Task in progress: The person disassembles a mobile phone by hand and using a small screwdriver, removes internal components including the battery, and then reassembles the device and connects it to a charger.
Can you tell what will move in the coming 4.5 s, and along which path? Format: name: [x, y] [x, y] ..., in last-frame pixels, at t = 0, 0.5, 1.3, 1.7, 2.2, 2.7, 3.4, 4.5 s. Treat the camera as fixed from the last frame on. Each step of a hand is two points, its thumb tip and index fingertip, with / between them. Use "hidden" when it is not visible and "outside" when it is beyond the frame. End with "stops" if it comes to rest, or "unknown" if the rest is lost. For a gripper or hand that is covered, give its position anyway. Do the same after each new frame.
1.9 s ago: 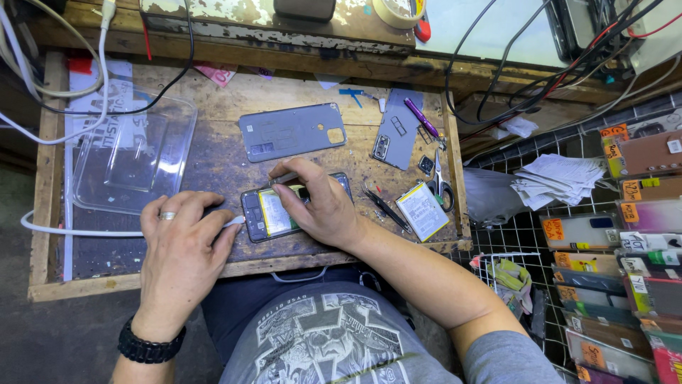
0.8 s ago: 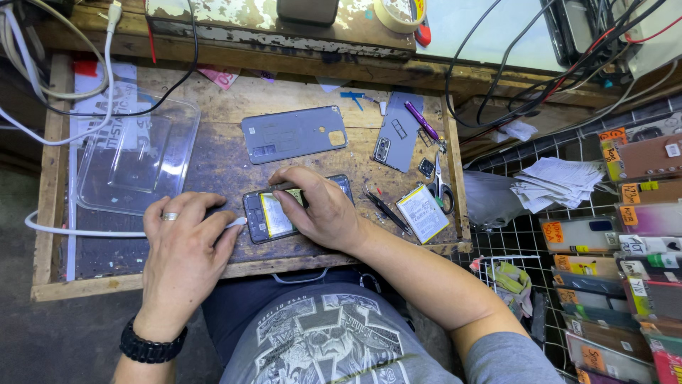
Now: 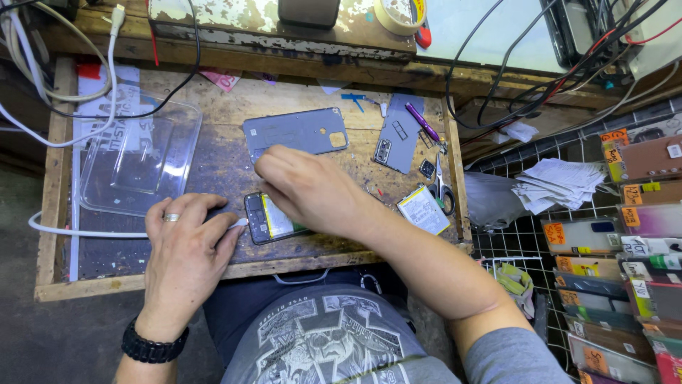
small silver screwdriver: [263, 183] hidden hidden hidden [289, 139] [323, 111] [334, 133] [288, 231]
right hand: [264, 189]/[271, 178] [255, 185]/[251, 175] [248, 185]/[258, 176] [257, 181]/[255, 171] [297, 148]/[291, 127] [320, 119]/[334, 91] [328, 145]/[344, 117] [282, 240]/[292, 218]

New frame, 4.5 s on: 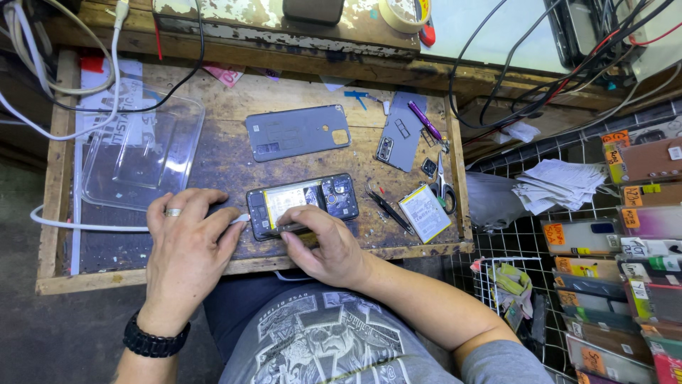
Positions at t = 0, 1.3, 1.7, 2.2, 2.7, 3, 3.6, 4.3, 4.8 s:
small silver screwdriver: [291, 227] hidden hidden hidden hidden [334, 159] [344, 117] stops
right hand: [285, 236]/[296, 214] [269, 241]/[264, 226] [262, 238]/[260, 223] [254, 235]/[254, 222] [258, 247]/[252, 235] [328, 167]/[334, 141] [339, 126]/[354, 98] [338, 128]/[351, 103] [342, 128]/[359, 106]

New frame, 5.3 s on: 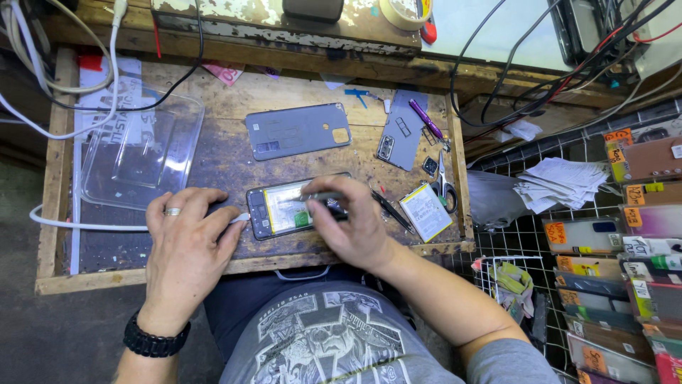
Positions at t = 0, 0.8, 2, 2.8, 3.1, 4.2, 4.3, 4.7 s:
small silver screwdriver: [317, 196] [303, 226] [302, 226] [306, 226] [304, 226] hidden hidden hidden
left hand: [242, 224]/[234, 215] [242, 224]/[234, 215] [244, 230]/[238, 218] [267, 259]/[264, 237] [267, 257]/[264, 237] [251, 246]/[242, 224] [248, 245]/[240, 225] [243, 242]/[239, 225]
right hand: [312, 204]/[327, 179] [297, 236]/[309, 209] [295, 235]/[306, 210] [299, 234]/[311, 209] [297, 235]/[308, 210] [278, 249]/[290, 236] [267, 248]/[268, 233] [264, 248]/[262, 230]

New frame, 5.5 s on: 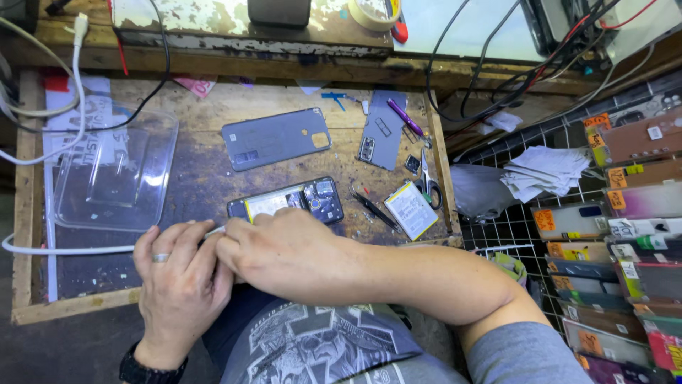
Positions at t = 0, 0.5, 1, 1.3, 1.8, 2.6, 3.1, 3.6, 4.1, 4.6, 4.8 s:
small silver screwdriver: hidden hidden [377, 175] [502, 150] [483, 143] [477, 147] [477, 147] [482, 146] [383, 175] [269, 225] [267, 227]
left hand: [223, 251]/[219, 234] [225, 251]/[219, 234] [231, 243]/[223, 230] [233, 233]/[226, 220] [227, 236]/[218, 226] [226, 238]/[218, 227] [225, 240]/[220, 228] [224, 240]/[217, 228] [240, 237]/[231, 225] [230, 243]/[221, 230] [231, 243]/[222, 230]
right hand: [239, 267]/[241, 244] [243, 267]/[235, 250] [381, 182]/[390, 166] [487, 152]/[520, 138] [475, 146]/[503, 131] [468, 149]/[495, 132] [468, 149]/[493, 132] [474, 149]/[503, 133] [375, 186]/[405, 160] [269, 233]/[280, 212] [264, 237]/[272, 217]

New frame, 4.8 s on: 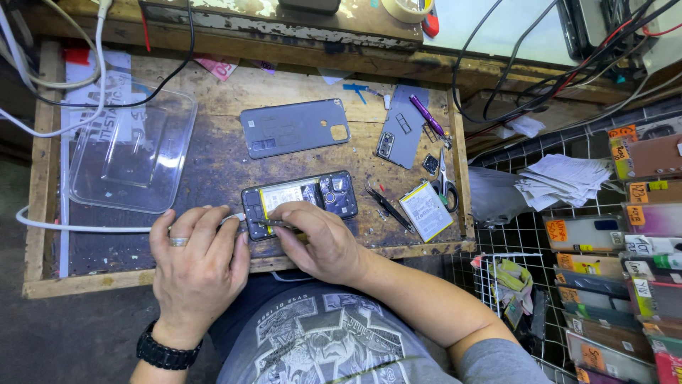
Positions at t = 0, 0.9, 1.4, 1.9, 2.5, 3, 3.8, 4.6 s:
left hand: [244, 235]/[235, 221] [250, 244]/[252, 224] [249, 241]/[244, 219] [249, 241]/[242, 218] [248, 239]/[238, 216] [245, 238]/[233, 217] [228, 227]/[228, 217] [229, 224]/[227, 221]
right hand: [277, 232]/[289, 214] [280, 233]/[290, 215] [281, 233]/[292, 216] [278, 232]/[289, 215] [273, 243]/[265, 229] [249, 231]/[246, 214] [245, 227]/[240, 211] [253, 226]/[246, 213]

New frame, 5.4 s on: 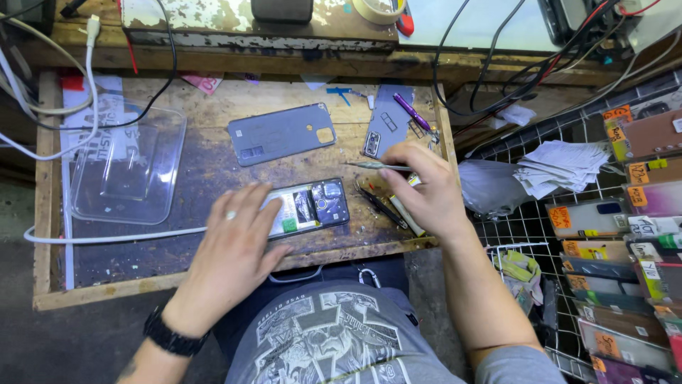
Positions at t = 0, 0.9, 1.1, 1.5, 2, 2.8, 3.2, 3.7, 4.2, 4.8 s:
black smartphone with open back: [296, 209] [277, 183] [258, 171] [209, 159] [162, 143] [194, 153] [200, 156] [200, 157] [134, 141] [112, 138]
small silver screwdriver: [377, 166] [398, 192] [356, 214] [345, 224] [343, 236] [341, 255] [341, 255] [341, 255] [341, 255] hidden
white charging cable: [112, 238] [119, 263] [111, 261] [102, 260] [91, 262] [100, 257] [102, 258] [103, 259] [103, 264] [95, 258]
left hand: [286, 247]/[274, 199] [237, 176]/[275, 172] [206, 160]/[267, 163] [149, 159]/[228, 144] [100, 150]/[194, 133] [133, 158]/[221, 142] [139, 159]/[226, 145] [143, 158]/[224, 142] [77, 159]/[154, 119] [65, 164]/[136, 124]
right hand: [381, 174]/[384, 164] [388, 198]/[391, 189] [361, 217]/[363, 210] [345, 213]/[342, 199] [231, 141]/[215, 135] [246, 145]/[241, 146] [249, 146]/[247, 146] [251, 147]/[249, 149] [221, 179]/[221, 181] [190, 221]/[202, 220]

